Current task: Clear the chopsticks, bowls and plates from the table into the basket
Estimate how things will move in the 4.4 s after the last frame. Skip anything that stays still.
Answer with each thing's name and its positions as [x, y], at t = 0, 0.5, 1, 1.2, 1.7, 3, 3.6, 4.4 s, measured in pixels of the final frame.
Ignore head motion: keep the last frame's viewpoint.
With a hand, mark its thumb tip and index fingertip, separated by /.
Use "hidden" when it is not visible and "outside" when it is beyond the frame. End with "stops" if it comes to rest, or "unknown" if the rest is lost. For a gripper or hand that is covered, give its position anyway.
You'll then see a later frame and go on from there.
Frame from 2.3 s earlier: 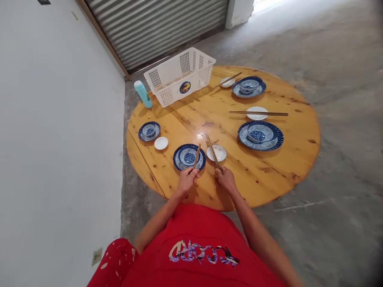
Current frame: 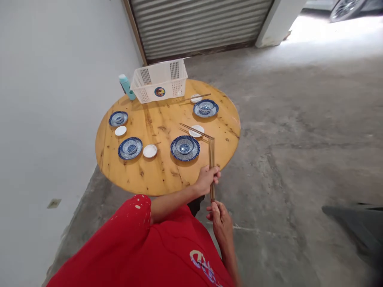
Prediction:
pair of wooden chopsticks: [212, 169] [207, 143] [205, 136] [229, 127] [257, 101] [229, 87] [227, 85] [223, 73]
pair of wooden chopsticks: [212, 169] [207, 142] [206, 135] [231, 125] [260, 99] [230, 84] [228, 81] [224, 73]
pair of wooden chopsticks: [197, 131] [197, 131] [201, 132] [226, 121] [264, 98] [228, 91] [223, 91] [220, 80]
pair of wooden chopsticks: [197, 96] [197, 96] [197, 96] [197, 96] [197, 96] [200, 100] [220, 89] [221, 78]
left hand: [222, 168]/[218, 171] [213, 137]/[211, 142] [213, 133]/[214, 137] [239, 123]/[239, 130] [271, 96]/[268, 106] [230, 80]/[231, 86] [224, 76]/[222, 86] [228, 68]/[230, 75]
right hand: [214, 203]/[210, 205] [247, 181]/[244, 188] [254, 155]/[253, 163] [257, 127]/[251, 135] [271, 88]/[264, 99] [215, 92]/[211, 94] [236, 79]/[238, 86] [228, 72]/[221, 80]

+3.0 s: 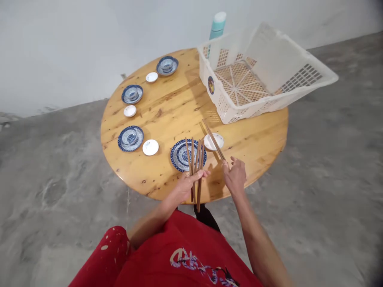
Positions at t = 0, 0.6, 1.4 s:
pair of wooden chopsticks: [193, 171] [208, 170] [228, 160]
pair of wooden chopsticks: [194, 171] [209, 170] [228, 160]
pair of wooden chopsticks: [200, 174] [210, 169] [228, 159]
pair of wooden chopsticks: [214, 142] [214, 164] [228, 159]
left hand: [205, 171]/[205, 177] [220, 162]/[217, 165] [239, 166]/[231, 174]
right hand: [224, 161]/[228, 157] [232, 189]/[226, 196] [234, 170]/[230, 163]

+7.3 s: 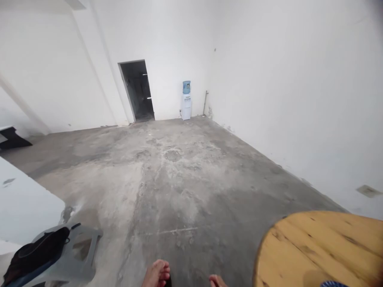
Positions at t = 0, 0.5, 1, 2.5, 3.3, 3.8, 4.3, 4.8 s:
left hand: [169, 258]/[167, 264] [185, 205]/[185, 209] [193, 183]/[193, 189] [279, 149]/[274, 155] outside unknown

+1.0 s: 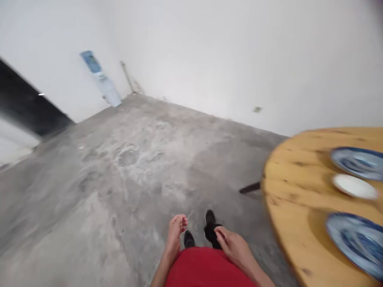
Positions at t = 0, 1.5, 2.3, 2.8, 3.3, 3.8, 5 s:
blue patterned bowl: outside outside outside outside outside outside [376, 166]
left hand: [183, 216]/[185, 218] [225, 114]/[222, 121] [322, 102]/[315, 109] outside unknown
right hand: [218, 233]/[214, 237] [212, 127]/[211, 128] [319, 111]/[307, 115] [342, 121]/[327, 130] [366, 127]/[348, 136] outside unknown

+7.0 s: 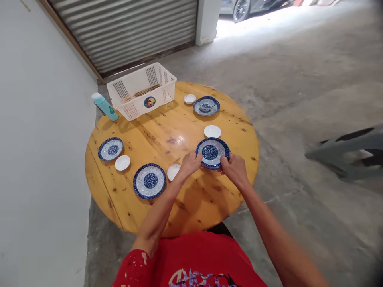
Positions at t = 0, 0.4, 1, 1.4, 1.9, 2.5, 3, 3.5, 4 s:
blue patterned bowl: [212, 152] [216, 151] [214, 151] [214, 152] [235, 149] [284, 132] [290, 114] [265, 95] [232, 89]
left hand: [200, 154]/[201, 160] [209, 153]/[209, 155] [208, 154]/[201, 148] [209, 153]/[204, 153] [227, 150]/[221, 146] [280, 135]/[267, 134] [288, 116]/[276, 118] [264, 96]/[255, 101] [231, 92]/[227, 98]
right hand: [222, 157]/[222, 162] [227, 152]/[225, 153] [225, 153]/[222, 151] unknown

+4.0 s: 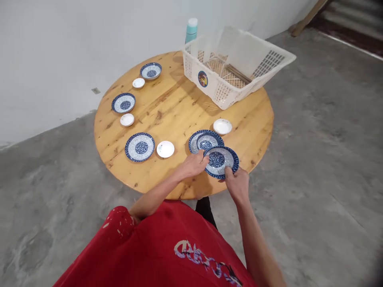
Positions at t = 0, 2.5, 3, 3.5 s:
blue patterned bowl: [220, 161] [228, 150] [244, 165] [310, 145]
blue patterned bowl: [207, 143] [226, 154] [242, 169] [306, 150]
right hand: [226, 167]/[223, 174] [239, 148]/[230, 150] [254, 164]/[245, 166] [332, 141]/[306, 143]

